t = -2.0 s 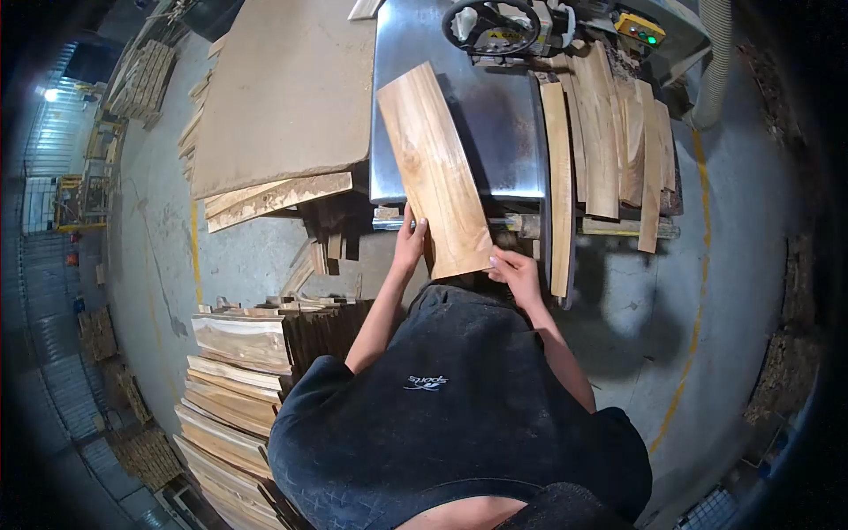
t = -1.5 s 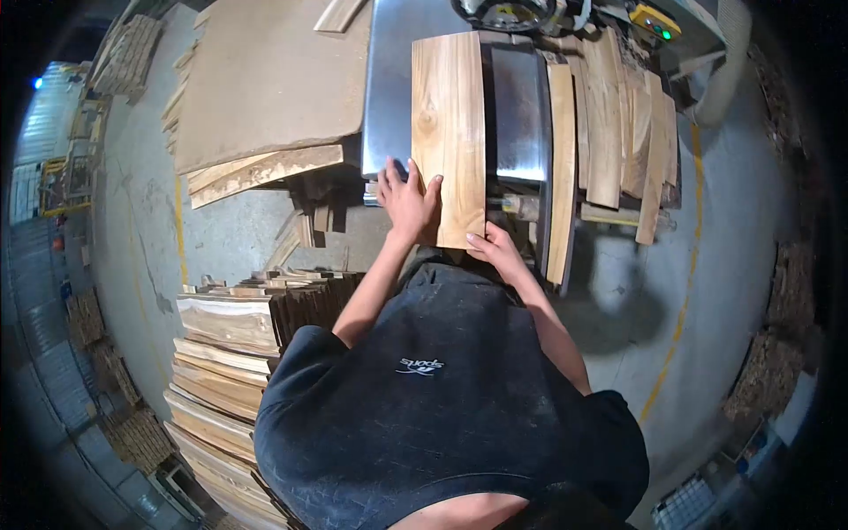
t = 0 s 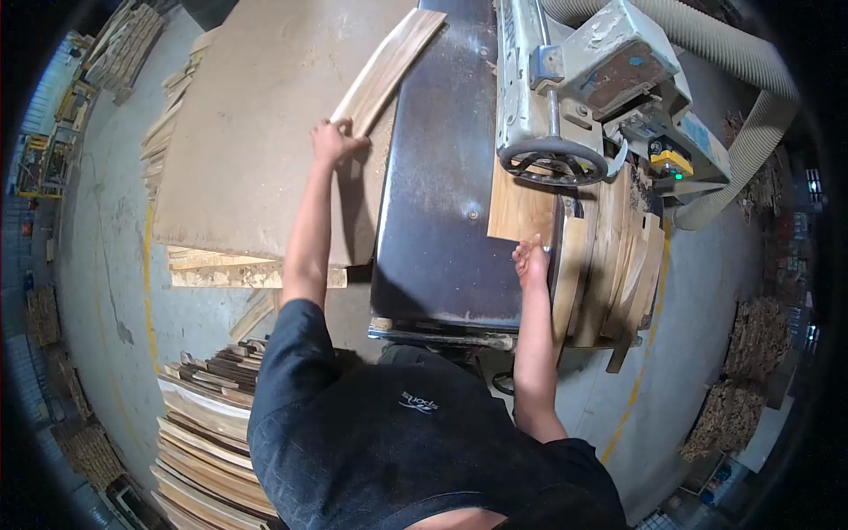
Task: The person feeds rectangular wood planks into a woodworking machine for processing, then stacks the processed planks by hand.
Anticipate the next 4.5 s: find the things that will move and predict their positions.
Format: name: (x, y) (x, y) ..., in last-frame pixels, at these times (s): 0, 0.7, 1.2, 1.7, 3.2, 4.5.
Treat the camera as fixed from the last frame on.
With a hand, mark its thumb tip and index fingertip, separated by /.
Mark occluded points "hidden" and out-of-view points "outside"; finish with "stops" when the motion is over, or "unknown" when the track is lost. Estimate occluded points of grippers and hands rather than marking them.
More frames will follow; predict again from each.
pale grained wood plank: (384, 72) (431, 261) (517, 275) (523, 230) hidden hidden
left hand: (366, 142)/(348, 125) (443, 350)/(418, 322) (503, 356)/(488, 323) (521, 281)/(502, 249) (378, 445)/(370, 440) outside/(330, 526)
right hand: (540, 232)/(520, 242) (462, 350)/(463, 341) (513, 365)/(498, 371) (528, 290)/(514, 301) (501, 262)/(500, 257) (174, 523)/(168, 511)

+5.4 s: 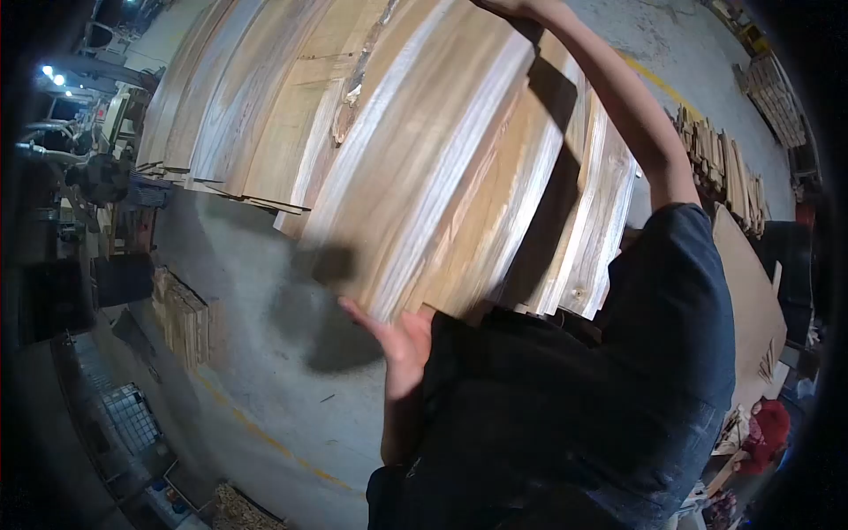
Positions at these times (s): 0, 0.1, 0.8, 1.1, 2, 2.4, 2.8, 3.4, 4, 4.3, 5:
bundle of wood planks: (427, 159) (441, 161) (457, 155) (457, 216) (500, 220) (488, 215) (494, 246) (488, 306) (486, 292) (507, 292) (533, 338)
long honey-colored wood plank: hidden (363, 135) (376, 113) (404, 139) (447, 136) (447, 135) (440, 154) (439, 136) stops
left hand: (338, 301)/(373, 258) (362, 299)/(387, 267) (384, 332)/(401, 292) (311, 361)/(337, 320) (314, 321)/(350, 293) (319, 359)/(330, 311) (325, 361)/(346, 325) (331, 359)/(351, 328) (330, 326)/(361, 302) (343, 323)/(376, 295) (408, 374)/(439, 338)
right hand: (506, 14)/(525, 16) (494, 4)/(512, 5) (544, 11)/(553, 15) (569, 122)/(569, 105) (616, 104)/(578, 111) (649, 120)/(611, 123) (656, 171)/(625, 170) (649, 297)/(620, 285) (657, 274)/(626, 260) (679, 311)/(658, 289) (682, 374)/(666, 347)

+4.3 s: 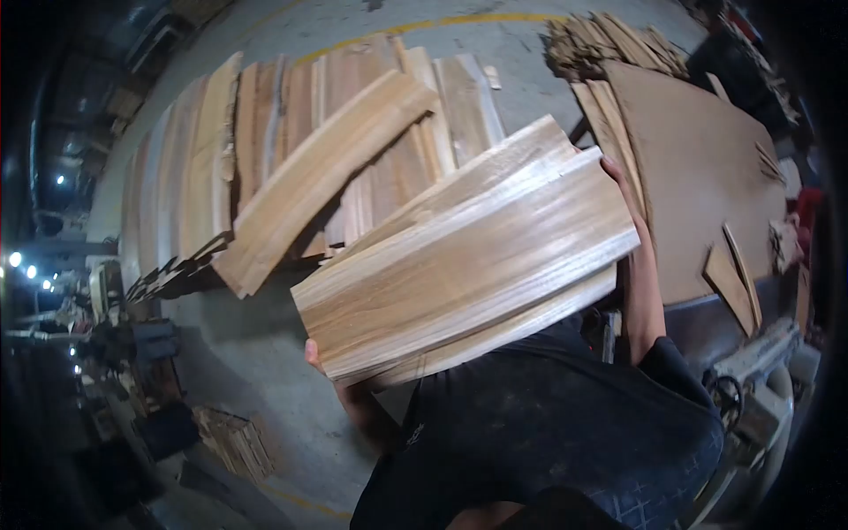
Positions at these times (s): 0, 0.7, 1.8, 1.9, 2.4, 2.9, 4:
bundle of wood planks: (464, 262) (518, 292) (517, 264) (511, 262) (584, 287) (636, 310) (675, 270)
left hand: (302, 346)/(323, 313) (366, 362)/(387, 321) unknown
right hand: (606, 155)/(577, 157) (673, 217)/(639, 206) (641, 133)/(611, 134) (642, 149)/(617, 150) (702, 347)/(690, 322) (665, 418)/(661, 393) (670, 383)/(669, 370)

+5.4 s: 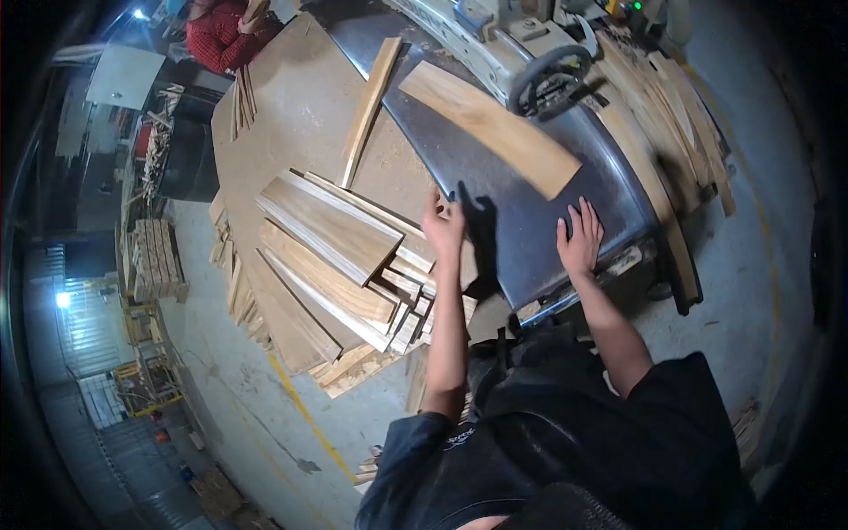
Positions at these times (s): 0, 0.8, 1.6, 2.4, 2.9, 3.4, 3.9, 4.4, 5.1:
golden brown wood plank: (493, 126) (575, 222) (622, 191) (568, 129) (558, 115) hidden hidden hidden hidden
narrow wood strip: (370, 109) (370, 109) (370, 109) (370, 109) (397, 130) (557, 203) (607, 176) (598, 154) (572, 119)
wide plank with white edges: (329, 223) (329, 223) (329, 223) (329, 223) (329, 223) (329, 223) (329, 223) (329, 223) (348, 221)
left hand: (457, 204)/(441, 190) (551, 337)/(544, 328) (625, 210)/(600, 198) (399, 139)/(389, 137) (449, 171)/(412, 167) (608, 275)/(595, 250) (629, 207)/(618, 179) (585, 137)/(570, 116) (413, 228)/(363, 245)
right hand: (564, 221)/(574, 207) (592, 289)/(596, 262) (638, 287)/(640, 262) (575, 196)/(582, 157) (566, 169)/(566, 145) (621, 279)/(612, 282) (647, 262)/(636, 274) (615, 189)/(609, 208) (579, 143)/(575, 156)

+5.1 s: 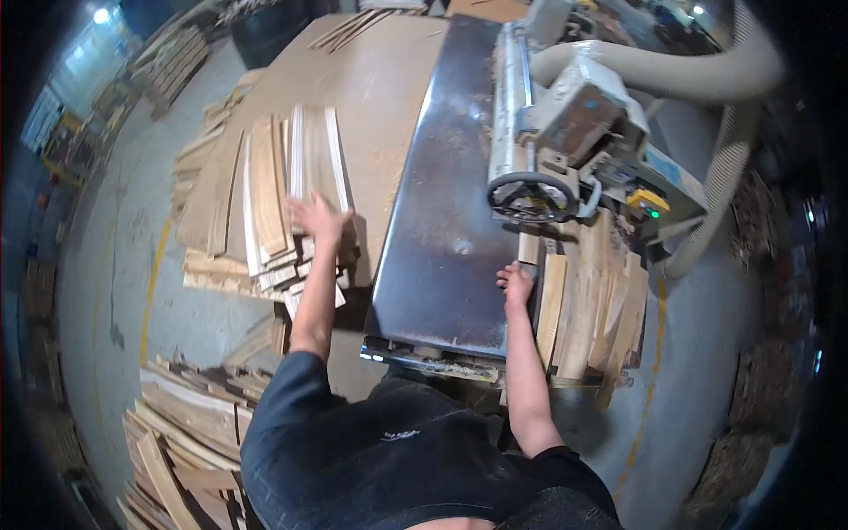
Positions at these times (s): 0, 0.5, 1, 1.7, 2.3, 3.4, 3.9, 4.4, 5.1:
wide plank with white edges: (318, 170) (465, 292) (506, 301) (511, 249) (510, 226) hidden hidden hidden hidden
left hand: (352, 213)/(312, 192) (463, 380)/(446, 341) (476, 373)/(489, 327) (491, 294)/(487, 245) (478, 290)/(477, 267) (475, 287)/(475, 272) unknown
right hand: (517, 262)/(506, 269) (477, 375)/(480, 367) (481, 381)/(503, 362) (492, 301)/(513, 287) (498, 265)/(514, 254) (473, 316)/(482, 306) unknown

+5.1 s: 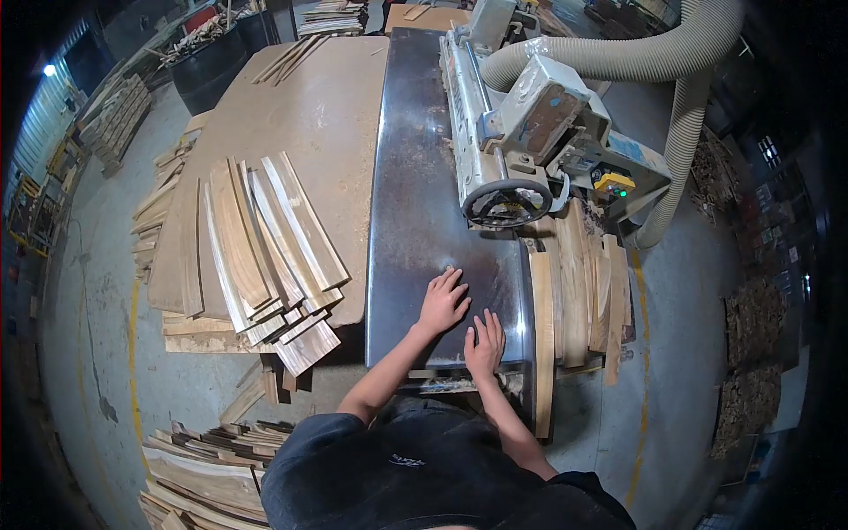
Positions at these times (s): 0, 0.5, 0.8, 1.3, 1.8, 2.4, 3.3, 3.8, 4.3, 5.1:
slim tan wood plank: hidden hidden hidden (346, 189) (346, 189) (346, 189) (505, 306) (519, 281) (507, 248) hidden
narrow plank with white edge: (309, 220) (309, 220) (309, 220) (309, 220) (309, 220) (309, 220) (309, 220) (309, 220) (309, 220) (471, 328)

